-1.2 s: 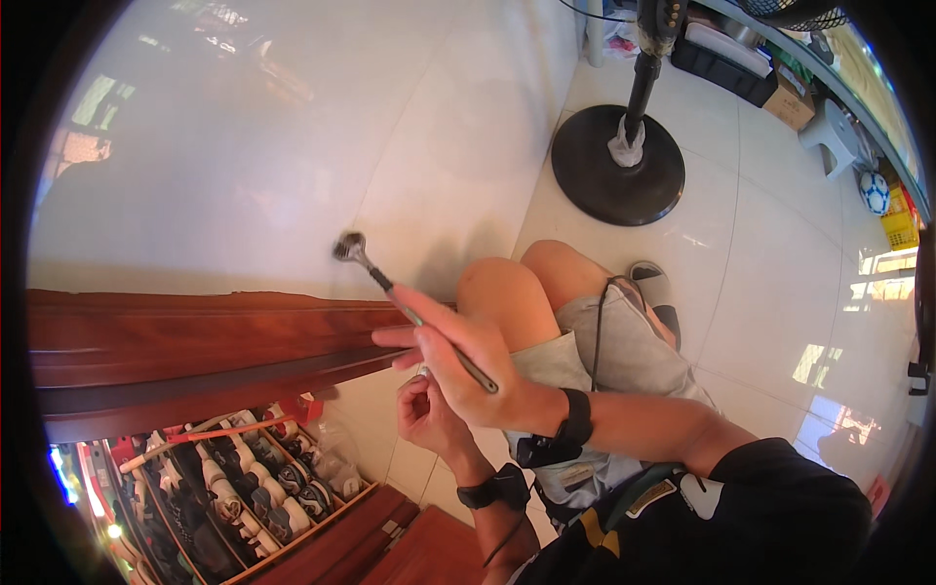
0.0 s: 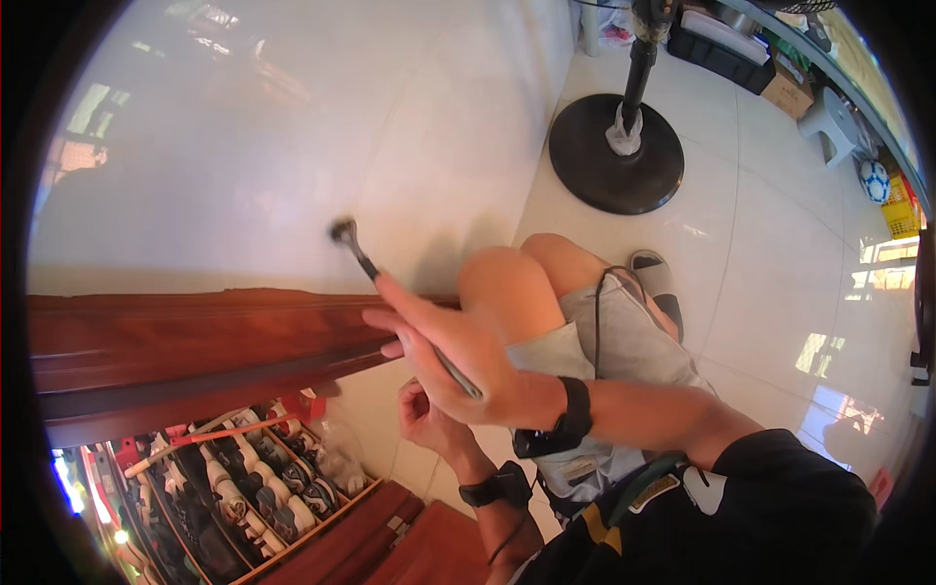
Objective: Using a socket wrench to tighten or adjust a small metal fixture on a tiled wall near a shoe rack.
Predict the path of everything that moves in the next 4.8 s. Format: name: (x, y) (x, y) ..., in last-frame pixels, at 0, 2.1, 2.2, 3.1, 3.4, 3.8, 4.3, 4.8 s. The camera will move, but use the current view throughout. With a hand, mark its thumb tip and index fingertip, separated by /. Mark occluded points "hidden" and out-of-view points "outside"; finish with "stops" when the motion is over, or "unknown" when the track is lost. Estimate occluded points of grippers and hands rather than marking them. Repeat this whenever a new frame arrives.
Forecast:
small grey-handled scrub brush: (376, 276) (369, 291) (371, 307) (384, 283) (398, 278) (376, 296) (409, 225) (437, 185)
right hand: (411, 342)/(389, 276) (410, 355)/(378, 294) (411, 367)/(378, 310) (417, 339)/(398, 287) (424, 322)/(404, 278) (408, 369)/(379, 308) (431, 276)/(403, 234) (444, 235)/(418, 197)

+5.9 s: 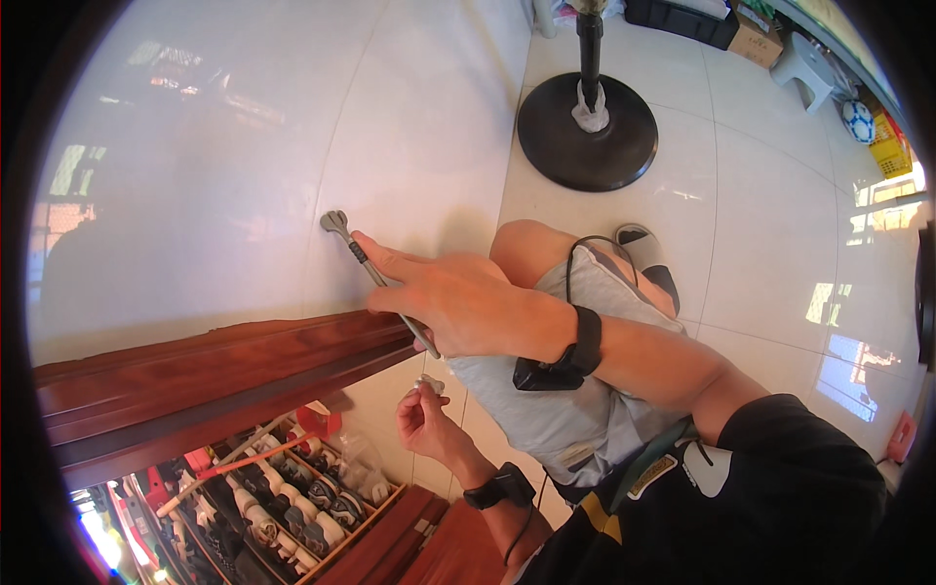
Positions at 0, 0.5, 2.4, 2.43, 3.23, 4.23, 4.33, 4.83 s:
small grey-handled scrub brush: (371, 272) (376, 259) (394, 262) (394, 263) (410, 266) (350, 236) (355, 276) (349, 216)
right hand: (430, 316)/(402, 307) (434, 314)/(392, 293) (403, 275)/(369, 229) (404, 277)/(369, 229) (424, 283)/(369, 239) (357, 270)/(312, 223) (363, 294)/(317, 254) (346, 249)/(311, 203)

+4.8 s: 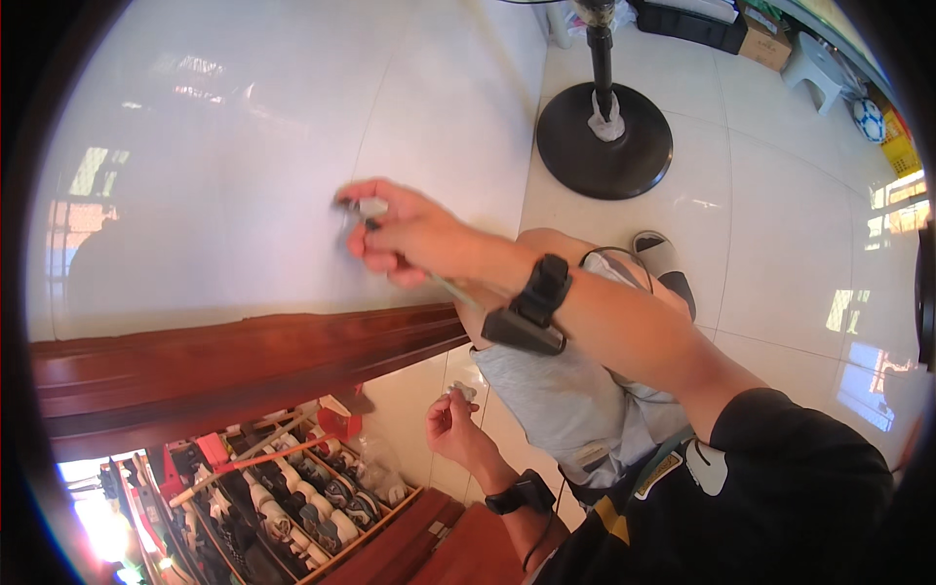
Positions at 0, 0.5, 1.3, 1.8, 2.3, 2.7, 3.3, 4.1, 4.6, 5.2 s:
small grey-handled scrub brush: (373, 225) (404, 234) (398, 230) (289, 287) (235, 290) (221, 267) (332, 237) (524, 256) (531, 256) (522, 264)
small wad of white tissue: (462, 390) (462, 401) (472, 391) (474, 384) (478, 377) (477, 374) (395, 345) hidden hidden hidden
left hand: (452, 394)/(453, 402) (454, 403)/(454, 410) (461, 394)/(461, 401) (468, 384)/(466, 389) (472, 376)/(469, 381) (472, 374)/(470, 379) (405, 346)/(402, 361) (255, 240)/(250, 226) (131, 230)/(119, 222) (299, 249)/(287, 245)
right hand: (370, 256)/(338, 213) (400, 244)/(387, 237) (402, 229)/(391, 242) (308, 293)/(319, 300) (246, 302)/(252, 297) (262, 290)/(249, 274) (351, 253)/(354, 256) (531, 270)/(517, 271) (540, 272)/(526, 275) (536, 279)/(511, 272)

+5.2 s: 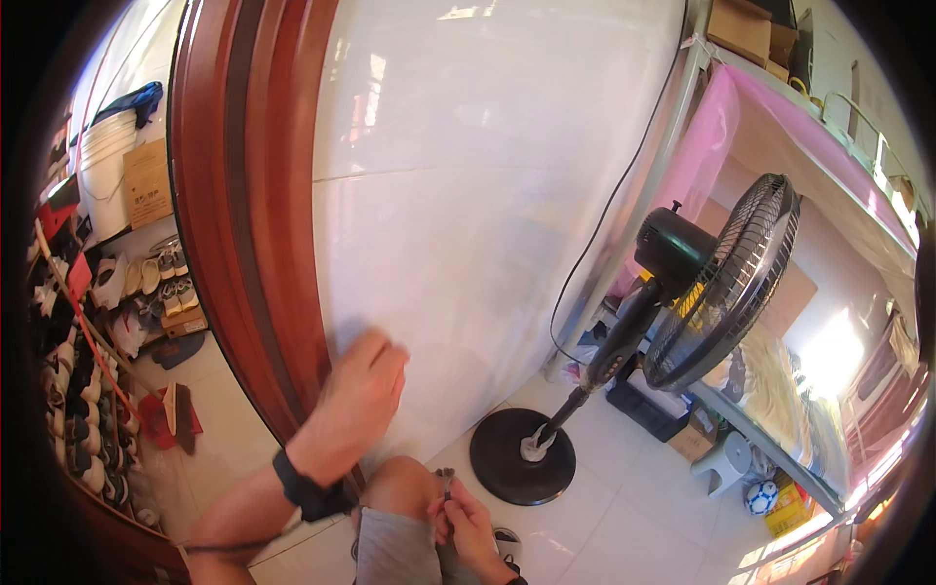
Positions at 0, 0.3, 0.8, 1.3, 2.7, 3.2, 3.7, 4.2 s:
small grey-handled scrub brush: (446, 486) (437, 462) (400, 195) (390, 156) (393, 153) (396, 149) (394, 163) (393, 153)
small wad of white tissue: hidden (353, 477) (345, 507) (339, 530) (329, 526) (326, 528) (323, 525) (332, 523)
left hand: (391, 369)/(397, 364) (351, 486)/(347, 486) (331, 541)/(329, 539) (332, 523)/(332, 525) (320, 517)/(320, 517) (318, 520)/(317, 521) (316, 518)/(316, 520) (325, 516)/(322, 516)
right hand: (448, 499)/(434, 485) (443, 475)/(438, 450) (418, 273)/(416, 204) (408, 247)/(413, 177) (396, 246)/(404, 170) (396, 235)/(403, 159) (388, 251)/(398, 174) (380, 228)/(391, 161)

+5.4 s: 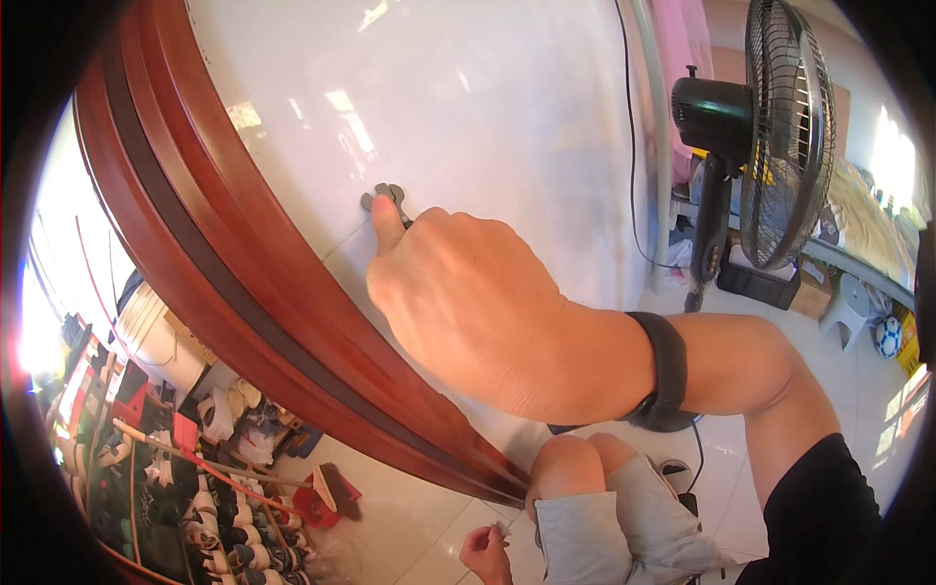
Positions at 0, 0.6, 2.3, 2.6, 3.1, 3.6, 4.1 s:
small grey-handled scrub brush: (389, 199) (386, 193) (477, 285) (463, 247) (368, 191) stops
small wad of white tissue: (502, 529) (506, 526) (478, 462) (443, 317) hidden hidden hidden
left hand: (495, 526)/(493, 527) (499, 522)/(496, 523) (477, 464)/(467, 463) (446, 336)/(438, 326) (488, 283)/(461, 263) (480, 279)/(453, 258) (482, 291)/(457, 264)
right hand: (402, 257)/(421, 246) (384, 250)/(430, 282) (506, 308)/(475, 258) (505, 273)/(476, 236) (445, 257)/(400, 196) (446, 253)/(415, 207) (434, 260)/(416, 213)

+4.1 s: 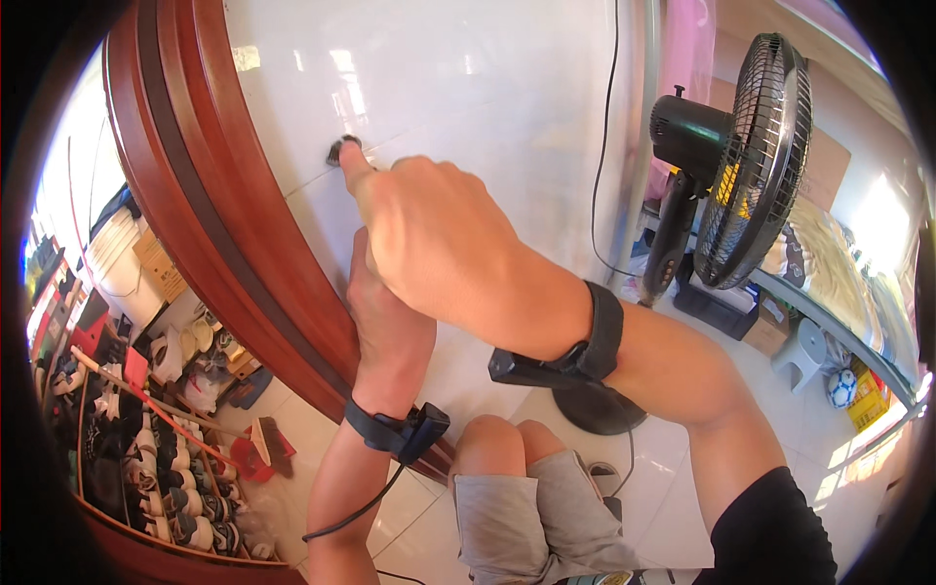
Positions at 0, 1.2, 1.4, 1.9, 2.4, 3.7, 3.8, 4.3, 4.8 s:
small grey-handled scrub brush: (344, 149) (405, 123) (435, 131) (354, 130) (358, 156) (384, 300) (371, 297) (423, 318) (470, 405)
small wad of white tissue: hidden hidden hidden hidden hidden (444, 473) (447, 479) (425, 495) (426, 382)
left hand: (430, 255)/(411, 225) (372, 157)/(372, 139) (385, 160)/(386, 146) (497, 385)/(493, 373) (488, 380)/(483, 368) (446, 480)/(443, 478) (448, 484)/(444, 482) (422, 499)/(421, 498) (421, 388)/(418, 389)
right hand: (387, 214)/(381, 170) (441, 174)/(418, 127) (469, 184)/(450, 139) (407, 202)/(374, 136) (415, 217)/(385, 162) (413, 362)/(393, 308) (404, 364)/(385, 309) (440, 370)/(434, 324) (466, 419)/(471, 387)

